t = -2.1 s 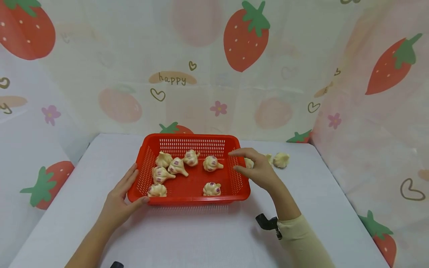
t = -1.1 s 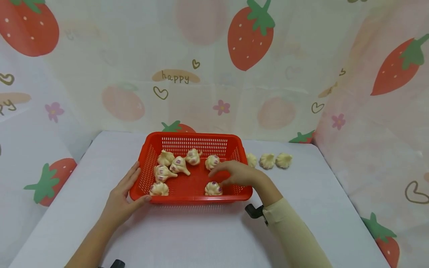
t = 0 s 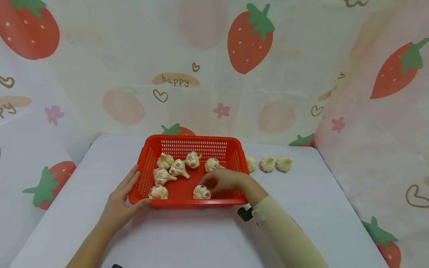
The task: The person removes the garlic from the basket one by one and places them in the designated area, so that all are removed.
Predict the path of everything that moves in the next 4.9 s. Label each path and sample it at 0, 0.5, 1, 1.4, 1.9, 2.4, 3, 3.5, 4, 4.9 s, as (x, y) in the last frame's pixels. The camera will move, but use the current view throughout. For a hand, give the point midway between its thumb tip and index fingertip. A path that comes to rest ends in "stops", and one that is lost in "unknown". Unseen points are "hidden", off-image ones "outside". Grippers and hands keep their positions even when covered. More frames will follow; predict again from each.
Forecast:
white garlic bulb with purple marks: (202, 193) (201, 192) (200, 192) (199, 192) (194, 192) (194, 182) (210, 174) (223, 171) (247, 160) (279, 149)
right hand: (201, 188) (203, 187) (205, 188) (205, 191) (202, 188) (202, 173) (218, 168) (231, 166) (255, 157) (285, 148)

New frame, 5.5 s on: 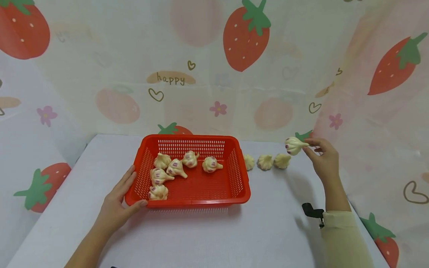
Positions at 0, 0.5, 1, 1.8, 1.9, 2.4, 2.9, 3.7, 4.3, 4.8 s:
white garlic bulb with purple marks: (294, 146) (301, 149) (301, 157) (299, 162) stops
right hand: (295, 143) (300, 146) (300, 152) (299, 156) (298, 156) (296, 154) (299, 154) (281, 148) (253, 148) (224, 147)

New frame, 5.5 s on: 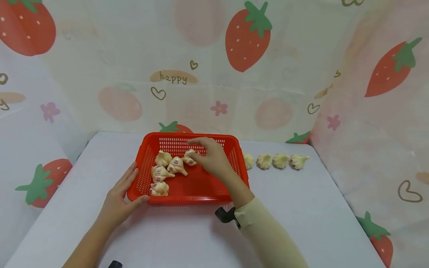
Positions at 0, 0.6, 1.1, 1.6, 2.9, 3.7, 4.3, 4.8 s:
white garlic bulb with purple marks: (176, 166) (176, 166) (175, 165) (174, 169) (175, 173) (175, 161) (193, 160) (211, 171)
right hand: (188, 147) (178, 150) (179, 157) (175, 165) (181, 169) (183, 156) (202, 157) (216, 165)

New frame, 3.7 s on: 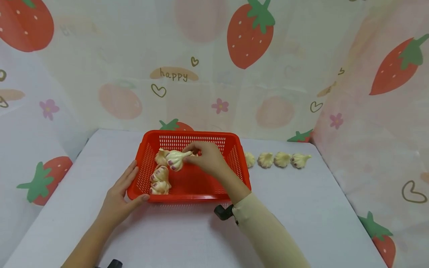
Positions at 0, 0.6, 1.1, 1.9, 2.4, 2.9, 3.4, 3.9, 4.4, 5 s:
white garlic bulb with purple marks: (176, 159) (194, 158) (211, 170) (228, 169) (248, 158) (277, 149) (301, 148) (319, 146) (324, 147) (324, 156)
right hand: (183, 155) (202, 156) (217, 164) (234, 164) (253, 156) (280, 148) (303, 146) (320, 144) (324, 146) (321, 153)

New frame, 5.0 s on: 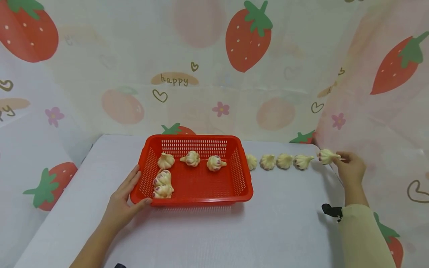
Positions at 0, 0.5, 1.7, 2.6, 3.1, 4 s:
white garlic bulb with purple marks: (326, 156) (322, 161) (321, 164) stops
right hand: (324, 153) (320, 157) (320, 157) (320, 154) (309, 148) (264, 135)

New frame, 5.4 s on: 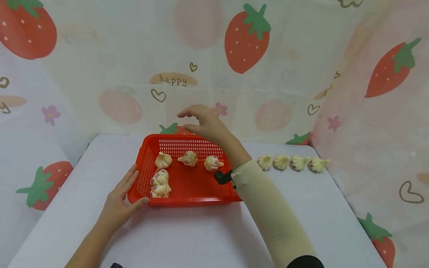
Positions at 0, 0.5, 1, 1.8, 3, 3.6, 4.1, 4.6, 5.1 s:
white garlic bulb: (164, 160) (164, 160) (164, 160) (163, 160) (164, 147) (182, 136) (205, 140) (224, 147) (240, 156)
right hand: (181, 124) (167, 136) (164, 145) (161, 152) (165, 140) (185, 129) (207, 134) (227, 142) (243, 152)

